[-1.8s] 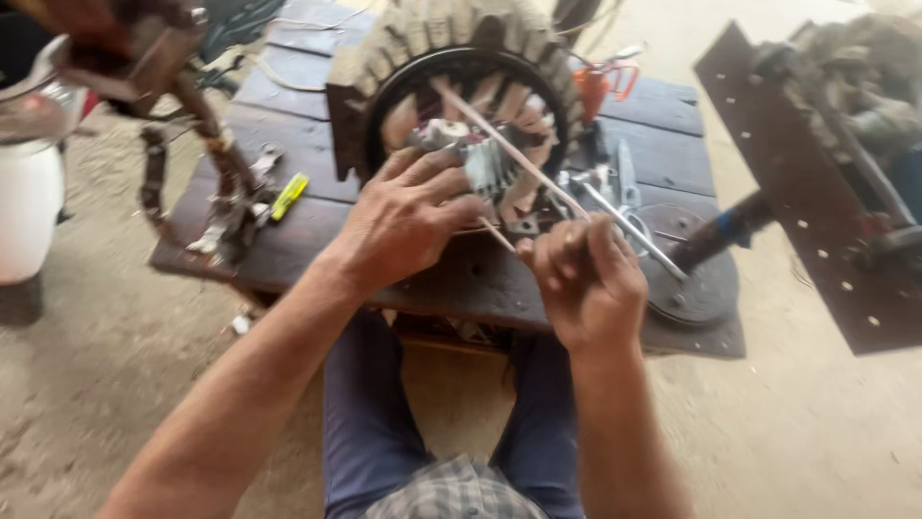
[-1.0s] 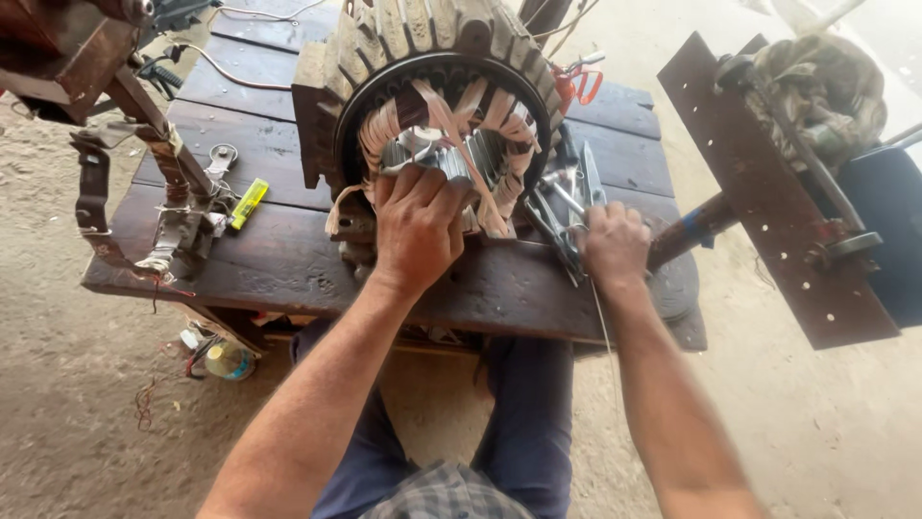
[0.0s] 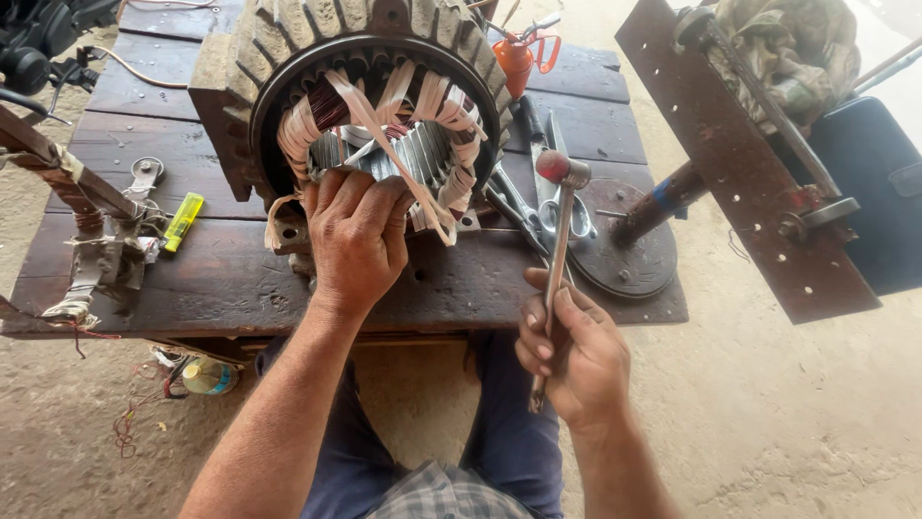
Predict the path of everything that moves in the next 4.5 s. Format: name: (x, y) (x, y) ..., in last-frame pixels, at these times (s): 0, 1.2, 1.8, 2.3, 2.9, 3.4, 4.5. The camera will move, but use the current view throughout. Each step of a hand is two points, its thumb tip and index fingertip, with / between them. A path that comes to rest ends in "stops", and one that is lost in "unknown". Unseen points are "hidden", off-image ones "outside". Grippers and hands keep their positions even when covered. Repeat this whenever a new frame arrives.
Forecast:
small metal hammer with red tip: (558, 259) (422, 138) (435, 138) (290, 76) (322, 174) (522, 251) (372, 255)
strip of white binding tape: (408, 176) (408, 176) (408, 176) (408, 176) (408, 176) (408, 176) (384, 84)
left hand: (408, 191)/(401, 188) (409, 193)/(416, 184) (400, 196)/(407, 178) (399, 197)/(407, 181) (391, 195)/(403, 176) (415, 197)/(423, 193) outside/(368, 15)
right hand: (570, 288)/(534, 274) (443, 162)/(501, 140) (453, 121)/(503, 131) (378, 77)/(409, 66) (409, 158)/(420, 122) (546, 266)/(501, 286) (386, 252)/(343, 290)

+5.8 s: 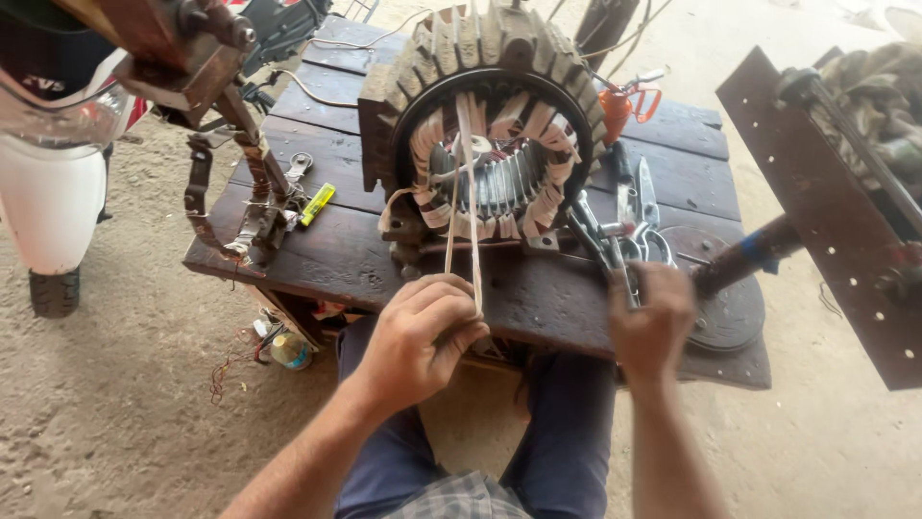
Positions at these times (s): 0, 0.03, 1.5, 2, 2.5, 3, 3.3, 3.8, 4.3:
small metal hammer with red tip: (622, 274) (604, 265) stops
strip of white binding tape: (474, 231) (471, 230) (427, 203) (432, 204) (439, 203) (432, 206) (438, 205) (452, 204) (456, 199)
left hand: (488, 325)/(473, 316) (482, 326)/(471, 315) (471, 221)/(463, 202) (472, 219)/(460, 193) (480, 221)/(457, 184) (467, 217)/(463, 193) (460, 209)/(466, 201) stops
right hand: (617, 265)/(629, 259) (593, 269)/(601, 264) (458, 257)/(469, 256) (496, 221)/(488, 213) (478, 203)/(469, 196) (479, 203)/(470, 203) (480, 206)/(471, 202) (485, 200)/(476, 204) (476, 190)/(470, 187)

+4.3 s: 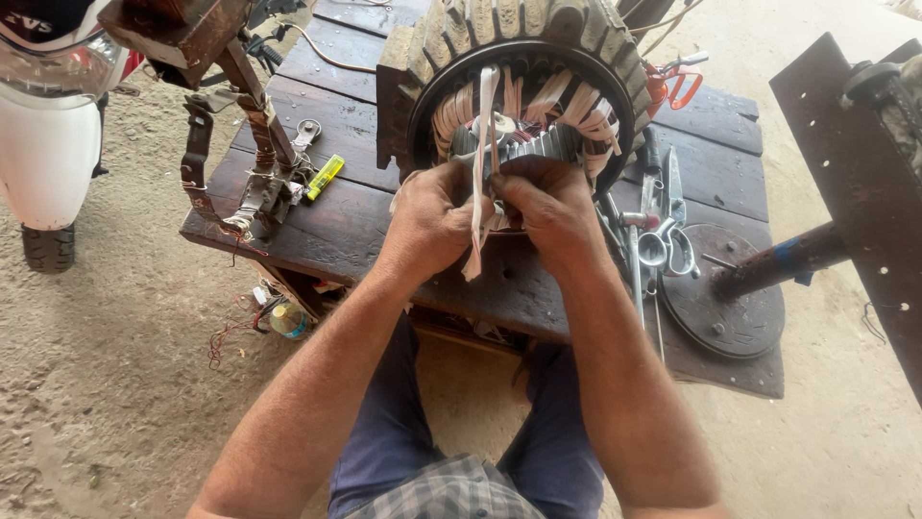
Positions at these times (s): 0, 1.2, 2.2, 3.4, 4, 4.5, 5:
strip of white binding tape: (478, 187) (487, 180) (484, 178) (489, 180) (478, 185) (394, 162) (391, 163)
left hand: (484, 197)/(489, 182) (495, 165)/(497, 159) (489, 176)/(498, 178) (489, 166)/(488, 140) (494, 162)/(490, 139) (455, 139)/(460, 138) (456, 145)/(457, 139)
right hand: (501, 179)/(494, 174) (517, 182)/(502, 178) (510, 166)/(507, 149) (506, 179)/(506, 180) (502, 172)/(495, 191) (480, 171)/(498, 127) (480, 174)/(503, 124)

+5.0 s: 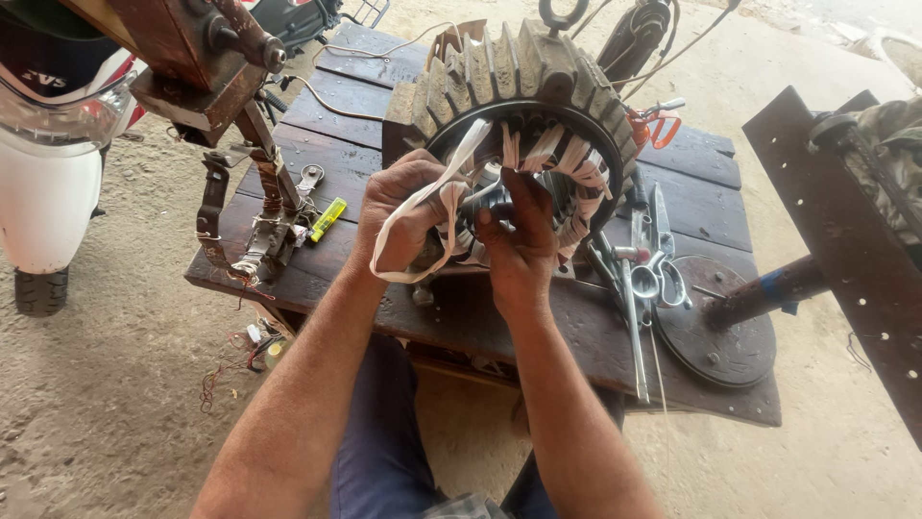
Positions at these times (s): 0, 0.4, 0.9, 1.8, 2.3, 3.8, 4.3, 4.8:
strip of white binding tape: (399, 212) (398, 211) (397, 213) (398, 210) (396, 212) (592, 220) (597, 229) (579, 264)
left hand: (461, 195)/(462, 189) (463, 196)/(461, 190) (464, 197)/(460, 191) (459, 201)/(458, 197) (460, 206)/(458, 200) (510, 173)/(515, 171) (485, 151)/(487, 145) (484, 141)/(466, 137)
right hand: (482, 219)/(503, 174) (479, 218)/(499, 177) (473, 218)/(484, 178) (505, 205)/(495, 200) (504, 173)/(501, 178) (637, 295)/(598, 314) (652, 317)/(601, 329) (607, 338)/(571, 368)

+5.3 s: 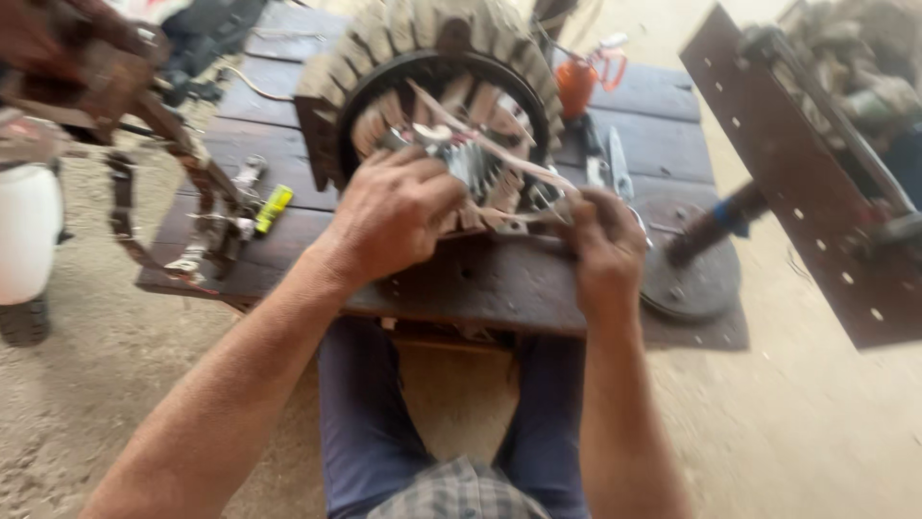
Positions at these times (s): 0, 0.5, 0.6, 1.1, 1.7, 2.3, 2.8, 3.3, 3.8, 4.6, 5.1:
small metal hammer with red tip: (600, 232) (619, 211) (626, 192) (492, 160) (493, 124) (484, 87) (486, 129) (444, 113) (569, 174) (602, 261) (602, 261)
strip of white binding tape: (511, 159) (464, 156) (464, 156) (464, 156) (464, 156) (464, 156) (464, 156) (464, 156) (452, 175) (427, 215) (420, 220)
left hand: (444, 206)/(447, 204) (455, 193)/(463, 184) (456, 194)/(466, 185) (450, 203)/(461, 189) (454, 200)/(463, 197) (452, 204)/(458, 192) (454, 202)/(462, 187) (449, 199)/(457, 182) (442, 210)/(451, 201) (412, 256)/(417, 248) (425, 315)/(426, 293)
right hand: (585, 211)/(569, 211) (615, 229)/(628, 208) (615, 217)/(621, 198) (476, 171)/(521, 160) (491, 124)/(521, 133) (492, 91)/(509, 103) (478, 138)/(513, 145) (435, 135)/(487, 134) (582, 187)/(587, 196) (482, 262)/(491, 254) (410, 217)/(392, 211)

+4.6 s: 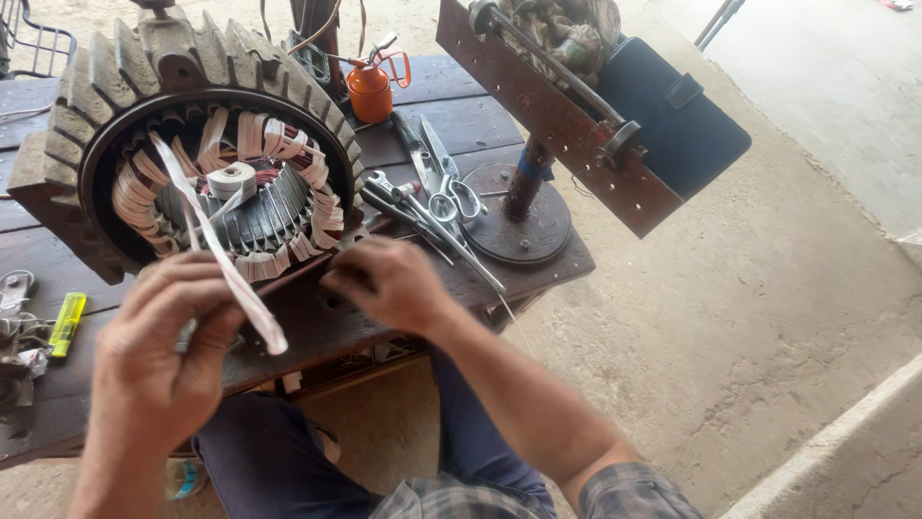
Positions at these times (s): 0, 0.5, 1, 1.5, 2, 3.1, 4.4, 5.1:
strip of white binding tape: (220, 257) (225, 265) (237, 255) (210, 236) (200, 251) (203, 237) stops
left hand: (236, 303)/(239, 294) (277, 355)/(269, 334) (286, 346)/(286, 328) (244, 240)/(218, 211) (228, 255)/(195, 225) (244, 264)/(224, 241) (241, 267)/(192, 223) (227, 264)/(208, 227)
right hand: (333, 282)/(342, 270) (228, 265)/(208, 267) (242, 274)/(229, 284) (250, 277)/(233, 275) (253, 304)/(238, 296) (265, 333)/(266, 321) (237, 240)/(233, 251) (243, 239)/(235, 247)

